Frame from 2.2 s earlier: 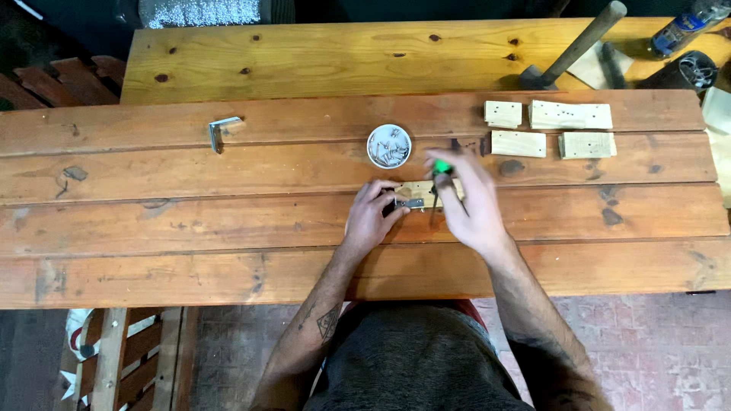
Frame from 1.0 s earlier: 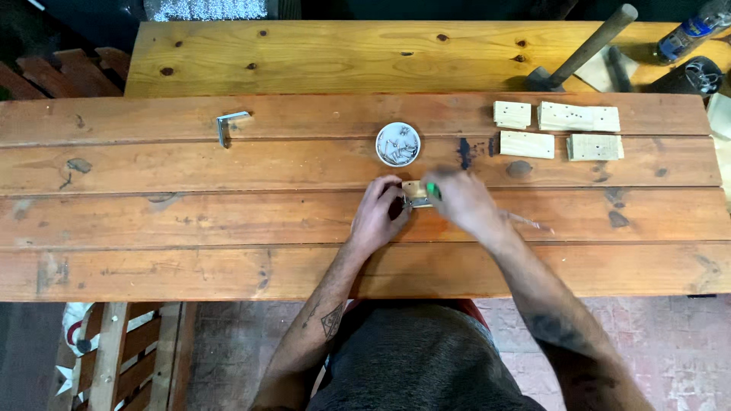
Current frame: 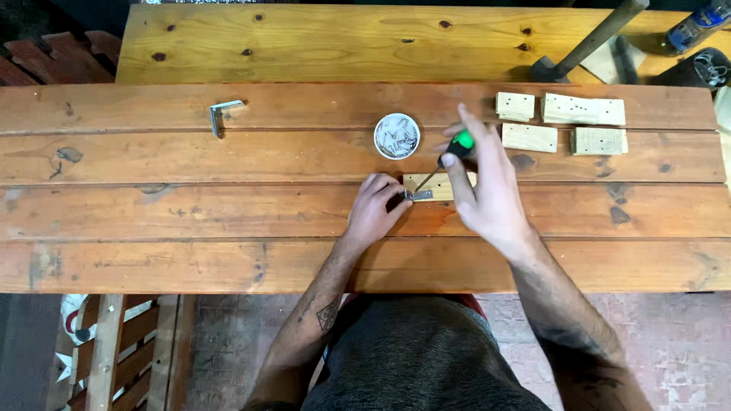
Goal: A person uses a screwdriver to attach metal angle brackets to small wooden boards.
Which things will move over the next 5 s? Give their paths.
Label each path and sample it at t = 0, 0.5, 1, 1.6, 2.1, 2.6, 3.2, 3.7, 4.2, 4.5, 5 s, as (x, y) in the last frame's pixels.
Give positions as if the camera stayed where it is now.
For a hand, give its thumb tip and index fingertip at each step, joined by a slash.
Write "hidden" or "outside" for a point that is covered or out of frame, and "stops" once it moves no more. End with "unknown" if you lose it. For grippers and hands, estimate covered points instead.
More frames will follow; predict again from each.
screwdriver with green and black handle: (441, 164) (429, 175) (435, 168) (429, 171) (424, 174) (432, 183) (437, 189) (437, 194) (456, 190) (472, 177) (478, 208)
right hand: (451, 156)/(460, 104) (432, 169)/(430, 127) (426, 173)/(430, 152) (415, 168)/(415, 155) (411, 185)/(411, 175) (418, 183)/(419, 173) (432, 191)/(435, 176) (447, 193)/(432, 178) (455, 193)/(465, 180) (461, 164)/(466, 148) (418, 192)/(422, 188)

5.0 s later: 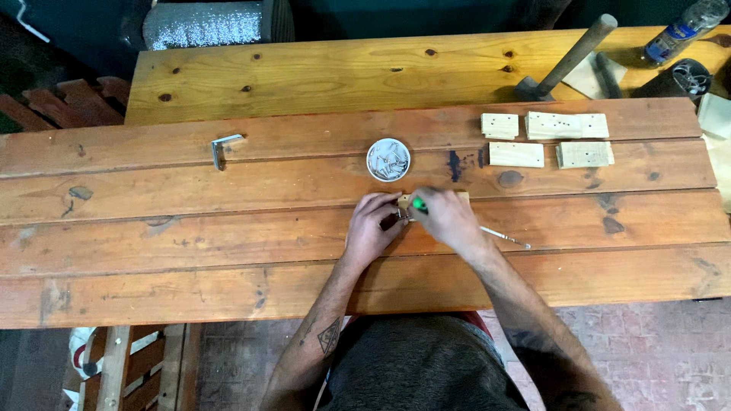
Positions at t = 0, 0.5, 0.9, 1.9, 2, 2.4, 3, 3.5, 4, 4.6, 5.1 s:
screwdriver with green and black handle: (471, 224) (444, 158) (454, 163) (495, 239) (498, 236) (546, 238) (594, 166) (594, 160) (548, 186) (489, 235) (489, 225)
long wooden board: (432, 207) (428, 206) (428, 206) (428, 211) (429, 209) (476, 205) (521, 152) (516, 153) (523, 154) stops
metal angle bracket: (407, 215) (410, 216) (392, 222) (230, 140) (228, 138) (221, 144) stops
left hand: (406, 222)/(398, 214) (404, 221)/(398, 209) (392, 213)/(396, 205) (229, 149)/(225, 140) (227, 148)/(222, 140) (269, 157)/(267, 147) (383, 229)/(389, 214) (385, 231)/(390, 217) (383, 232)/(385, 221) (379, 235)/(383, 222) (384, 240)/(385, 220)
right hand: (412, 212)/(415, 207) (390, 147)/(386, 139) (399, 158)/(396, 149) (433, 226)/(432, 205) (436, 224)/(436, 201) (479, 225)/(484, 201) (524, 163)/(524, 140) (526, 167)/(525, 143) (540, 200)/(542, 174) (489, 263)/(496, 257) (484, 252)/(497, 249)

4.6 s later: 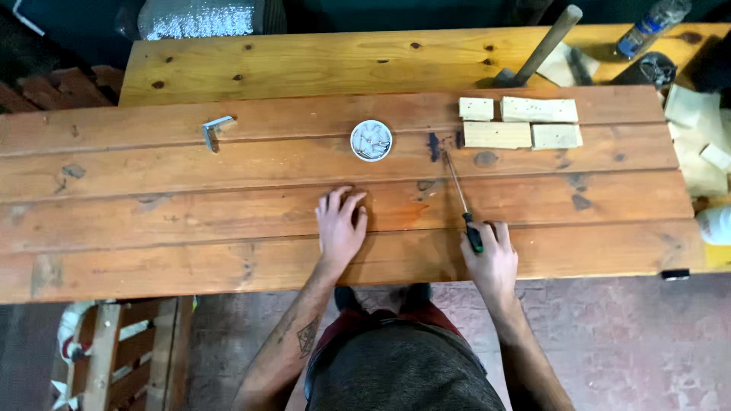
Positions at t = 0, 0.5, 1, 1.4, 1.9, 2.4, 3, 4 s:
left hand: (361, 210)/(366, 197) (367, 215)/(367, 195) (363, 214)/(364, 196) (365, 212)/(360, 187) (316, 190)/(339, 165) (305, 194)/(341, 167) (382, 204)/(361, 167) (366, 207)/(367, 212)
right hand: (465, 234)/(471, 227) (461, 225)/(473, 222) (408, 221)/(410, 204) (386, 209)/(397, 181) (455, 170)/(424, 155) (472, 177)/(429, 157) (384, 197)/(405, 161) (406, 187)/(406, 187)

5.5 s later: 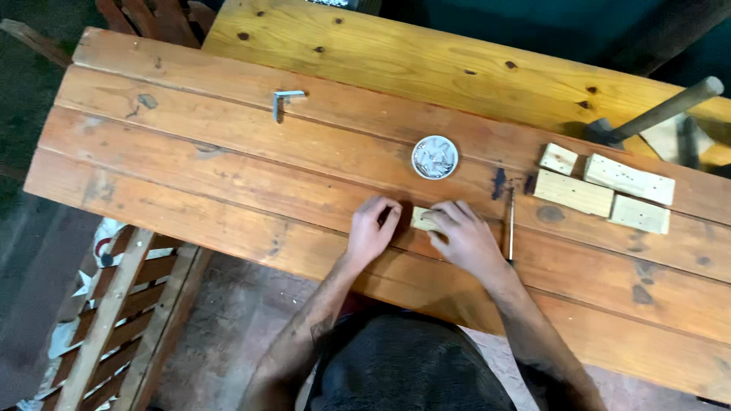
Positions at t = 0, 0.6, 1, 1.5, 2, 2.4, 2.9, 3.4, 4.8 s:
metal angle bracket: (280, 96) (289, 94) (287, 84) (419, 214) (436, 220) (437, 221) stops
left hand: (395, 205)/(398, 206) (281, 96)/(287, 95) (287, 94)/(287, 89) (416, 205)/(415, 198) (432, 208)/(430, 204) (429, 209)/(429, 203) (430, 208)/(430, 202) (436, 212)/(437, 207) (439, 212)/(441, 208)
right hand: (429, 238)/(430, 223) (432, 238)/(431, 210) (443, 239)/(448, 206) (430, 244)/(439, 229) (442, 241)/(441, 235) (444, 240)/(443, 237) (443, 240)/(441, 240) (440, 246)/(438, 244) (440, 246)/(439, 245)

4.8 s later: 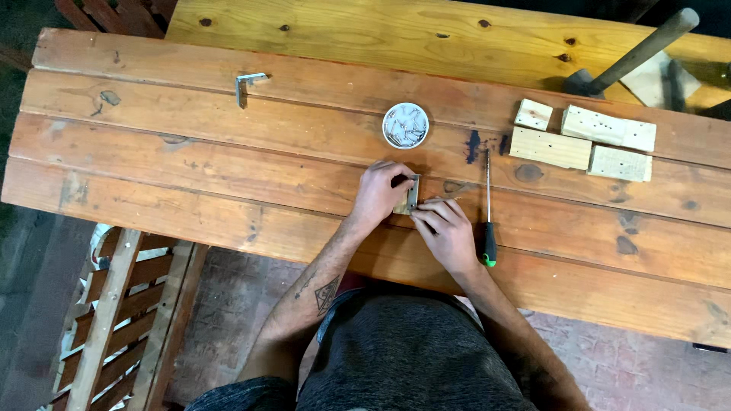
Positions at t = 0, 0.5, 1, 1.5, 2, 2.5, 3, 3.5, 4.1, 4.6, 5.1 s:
screwdriver with green and black handle: (489, 215) (489, 215) (489, 215) (489, 215) (489, 215) (489, 215) (489, 215) (489, 215) (489, 217) (467, 175) (449, 173)
small screw: hidden hidden hidden hidden (425, 125) (413, 185) stops
left hand: (413, 181)/(414, 176) (413, 183)/(416, 176) (413, 199)/(411, 185) (408, 199)/(408, 186) (408, 201)/(409, 187) (412, 198)/(410, 182) (411, 197)/(410, 182) stops
right hand: (414, 214)/(412, 214) (415, 212)/(413, 212) (417, 212)/(416, 211) (399, 125)/(399, 123) (422, 140)/(422, 129) (412, 190)/(414, 182) (408, 186)/(412, 179) (407, 192)/(418, 184) (483, 258)/(488, 231) (493, 181)/(510, 146) (472, 174)/(482, 141)

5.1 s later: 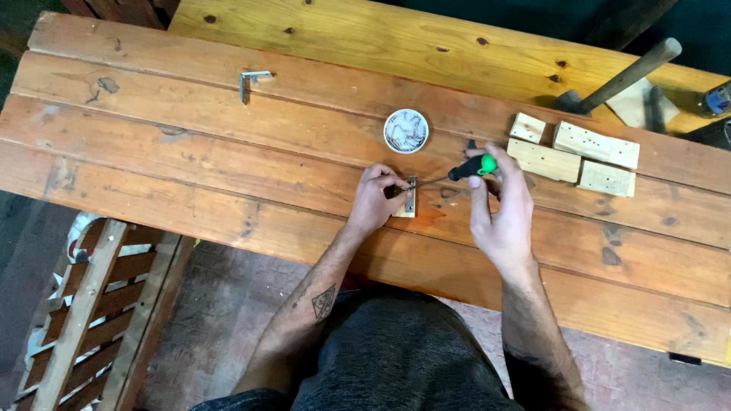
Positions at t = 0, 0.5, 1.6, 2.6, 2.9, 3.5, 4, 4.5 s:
screwdriver with green and black handle: (452, 175) (445, 176) (433, 165) (418, 167) (434, 163) (436, 168) (430, 166) (435, 158)
right hand: (476, 176)/(487, 144) (470, 177)/(476, 144) (440, 165)/(447, 148) (411, 176)/(417, 160) (430, 170)/(444, 148) (434, 174)/(459, 158) (434, 174)/(449, 158) (443, 158)/(458, 136)

